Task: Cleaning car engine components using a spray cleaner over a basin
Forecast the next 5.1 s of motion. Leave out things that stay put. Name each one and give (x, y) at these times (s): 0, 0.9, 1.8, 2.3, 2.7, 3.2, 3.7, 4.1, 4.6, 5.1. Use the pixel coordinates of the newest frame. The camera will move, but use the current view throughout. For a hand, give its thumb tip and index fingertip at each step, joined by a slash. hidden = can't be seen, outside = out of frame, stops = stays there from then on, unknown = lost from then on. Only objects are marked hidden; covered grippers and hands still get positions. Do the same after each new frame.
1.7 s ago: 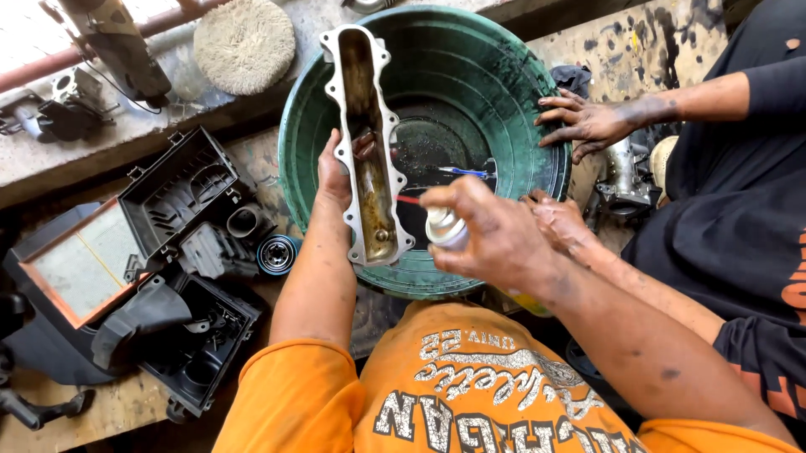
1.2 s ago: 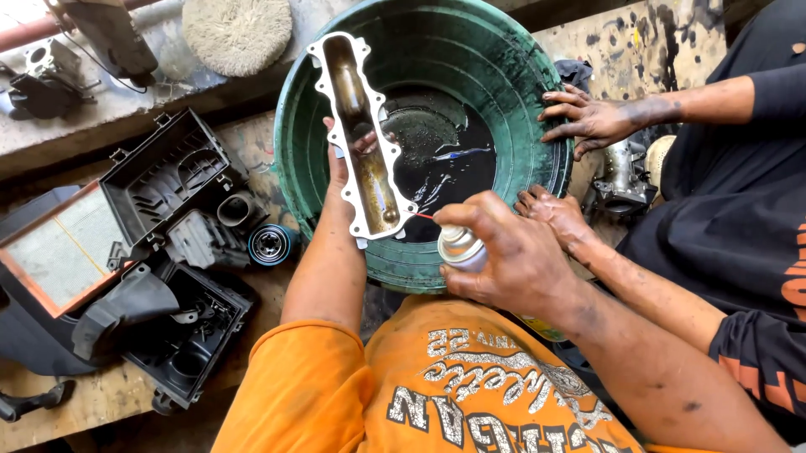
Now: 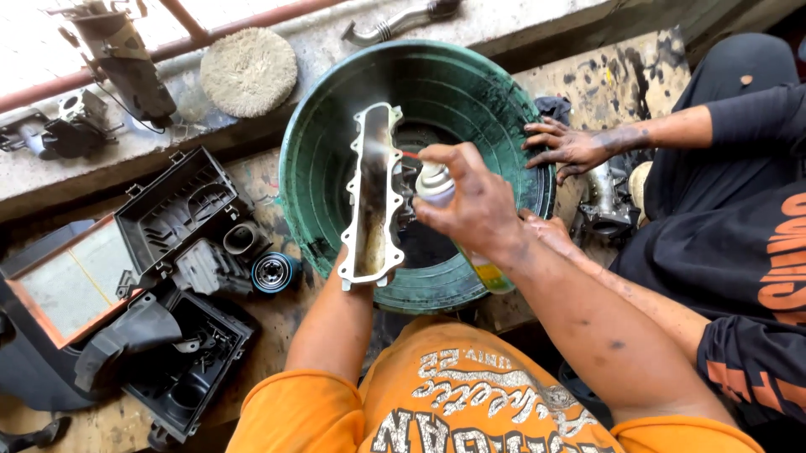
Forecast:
long silver metal intake manifold: (373, 195) (386, 197) (394, 197) (389, 188) (383, 163) (371, 138) (365, 133) (364, 134) (387, 144) (412, 153)
green and yellow spray can with red straw: (463, 229) (468, 223) (477, 245) (486, 273) (491, 269) (490, 278) (482, 284) (485, 277) (494, 224) (509, 221)
left hand: (366, 169)/(401, 183) (362, 169)/(377, 175) (364, 157)/(370, 166) (357, 155)/(363, 166) (341, 143)/(353, 150) (318, 129)/(334, 127) (330, 129)/(316, 124) (355, 128)/(317, 139) (377, 136)/(344, 139) (405, 150)/(369, 138)
right hand: (414, 206)/(421, 156) (415, 194)/(426, 145) (427, 214)/(435, 167) (432, 242)/(436, 195) (440, 245)/(446, 199) (441, 255)/(448, 212) (431, 262)/(435, 220) (438, 257)/(438, 213) (452, 200)/(468, 149) (466, 196)/(483, 144)

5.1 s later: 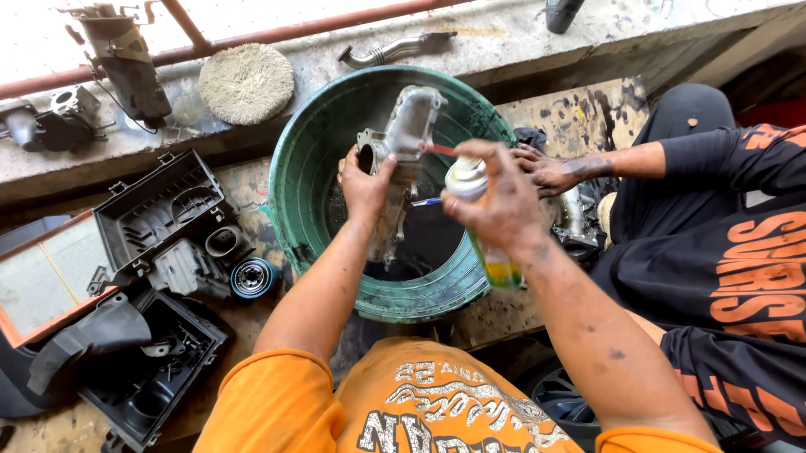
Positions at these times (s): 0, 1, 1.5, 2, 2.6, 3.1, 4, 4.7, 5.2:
long silver metal intake manifold: (398, 164) (420, 187) (416, 208) (378, 205) (369, 195) (364, 188) (367, 186) (381, 187) (411, 179)
green and yellow spray can with red straw: (485, 223) (487, 267) (485, 292) (453, 294) (434, 277) (455, 275) (500, 296) (507, 286) (479, 267)
left hand: (392, 160)/(358, 147) (428, 202)/(401, 162) (433, 228)/(419, 179) (435, 246)/(442, 213) (426, 233)/(433, 222) (418, 224)/(427, 210) (397, 220)/(411, 197) (403, 213)/(400, 174) (415, 194)/(385, 154)
right hand: (447, 198)/(464, 151) (450, 229)/(471, 184) (453, 251)/(474, 204) (410, 261)/(419, 218) (390, 241)/(399, 191) (410, 240)/(423, 187) (463, 247)/(487, 201) (481, 234)/(510, 196) (446, 224)/(470, 183)

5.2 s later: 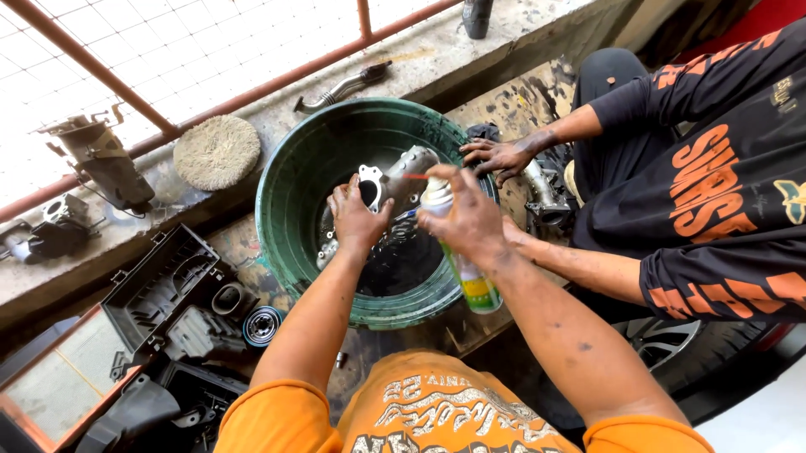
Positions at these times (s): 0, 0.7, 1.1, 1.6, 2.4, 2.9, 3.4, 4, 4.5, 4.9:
long silver metal intake manifold: (384, 193) (363, 186) (350, 183) (341, 179) (403, 179) (358, 190) (364, 203) (379, 211) stops
green and yellow spray can with red straw: (461, 248) (449, 274) (456, 289) (484, 296) (489, 257) (513, 270) (458, 259) (451, 252) stops
left hand: (391, 205)/(355, 178) (357, 186)/(342, 201) (346, 178)/(328, 209) (334, 178)/(317, 202) (395, 211)/(367, 173) (378, 227)/(376, 193) (386, 229)/(396, 214) (400, 238)/(410, 230) stops
right hand: (421, 218)/(431, 177) (403, 247)/(409, 209) (411, 267)/(416, 229) (442, 265)/(445, 230) (449, 225)/(461, 178) (472, 230)/(488, 187) (412, 238)/(414, 190) (401, 226)/(403, 184) (402, 231)/(400, 190) (398, 239)/(394, 202)

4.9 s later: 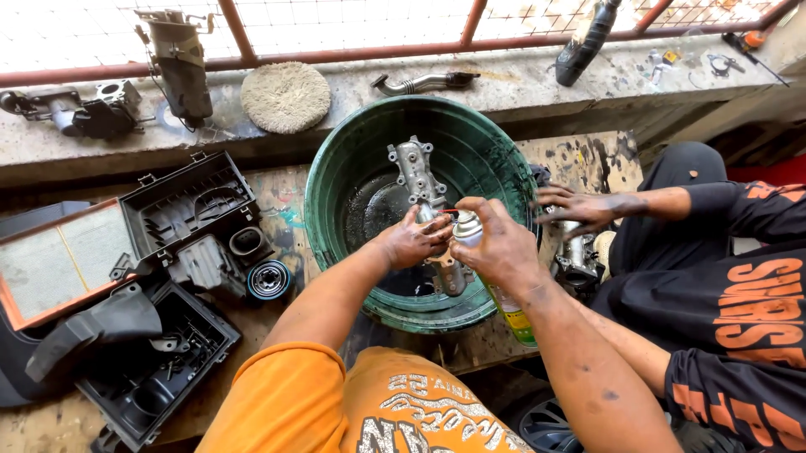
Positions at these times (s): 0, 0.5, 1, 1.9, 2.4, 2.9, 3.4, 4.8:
long silver metal intake manifold: (427, 211) (432, 214) (425, 207) (418, 184) (442, 174) (396, 180) (377, 178) (406, 226)
green and yellow spray can with red straw: (496, 282) (485, 254) (515, 273) (539, 312) (509, 282) (496, 291) (499, 315) (473, 231)
left hand: (436, 245)/(447, 244) (435, 251)/(452, 252) (419, 244)/(440, 245) (410, 215)/(424, 179) (434, 201)/(404, 167) (390, 178)/(367, 171) (347, 170)/(344, 178) (377, 194)/(392, 200)
right hand: (450, 245)/(459, 208) (454, 216)/(468, 178) (469, 232)/(482, 193) (517, 263)/(543, 234) (482, 240)/(504, 205) (464, 256)/(483, 216) (465, 275)/(479, 240) (439, 205)/(451, 162)

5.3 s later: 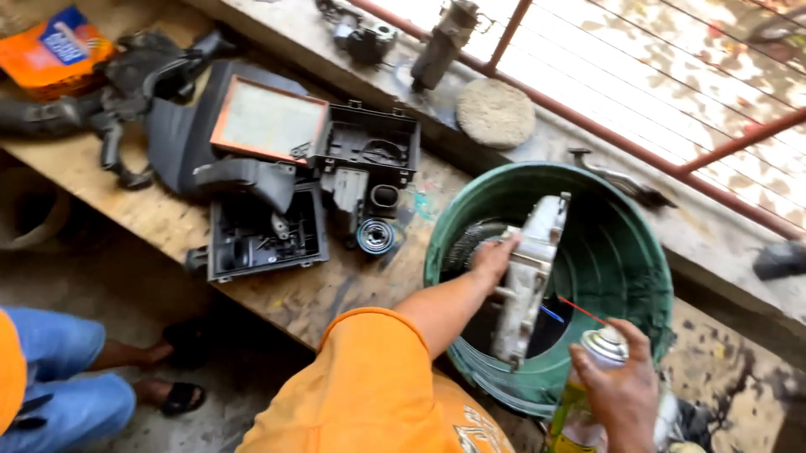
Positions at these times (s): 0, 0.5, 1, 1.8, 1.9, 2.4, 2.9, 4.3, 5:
long silver metal intake manifold: (529, 274) (527, 273) (532, 274) (523, 272) (520, 276) (513, 262) (496, 274) (467, 270) (443, 265)
green and yellow spray can with red straw: (587, 396) (568, 410) (566, 406) (605, 405) (605, 429) outside outside (461, 424) (482, 404)
left hand: (518, 235)/(513, 253) (523, 240)/(498, 242) (530, 250)/(497, 246) (519, 245)/(488, 239) (512, 238)/(487, 235) (485, 214)/(501, 234) (486, 221)/(501, 246) (460, 217)/(487, 249) (437, 213)/(458, 230)
right hand: (575, 351)/(609, 325) (554, 359)/(593, 336) (561, 356)/(603, 337) (608, 358)/(663, 339) (624, 377)/(682, 362) outside outside (462, 402)/(517, 384) (473, 380)/(514, 350)

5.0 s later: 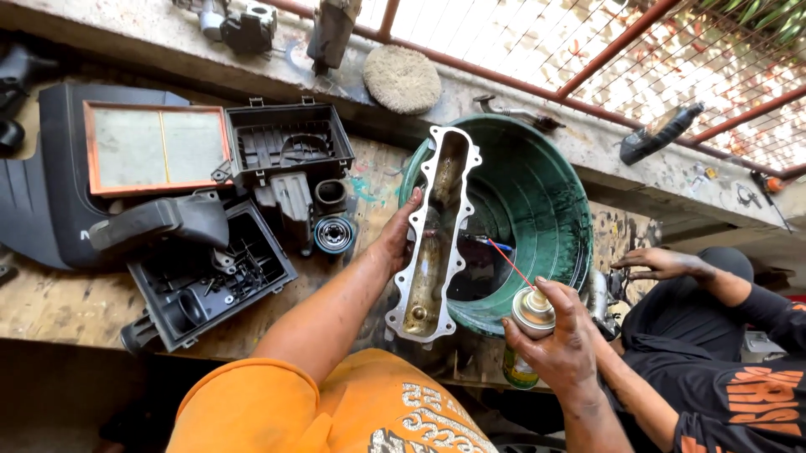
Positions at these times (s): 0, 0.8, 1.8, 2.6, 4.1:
long silver metal intake manifold: (435, 234) (436, 227) (443, 231) (437, 213) (487, 188)
green and yellow spray can with red straw: (529, 336) (523, 226) (522, 222) (515, 285) (591, 283)
left hand: (420, 188)/(431, 198) (426, 181)/(431, 193) (431, 178)/(438, 191) (421, 165)/(431, 177) (462, 139)/(455, 162)
right hand: (509, 320)/(541, 281) (502, 205)/(527, 156) (488, 196)/(501, 145) (471, 276)/(471, 217) (554, 320)/(581, 275)

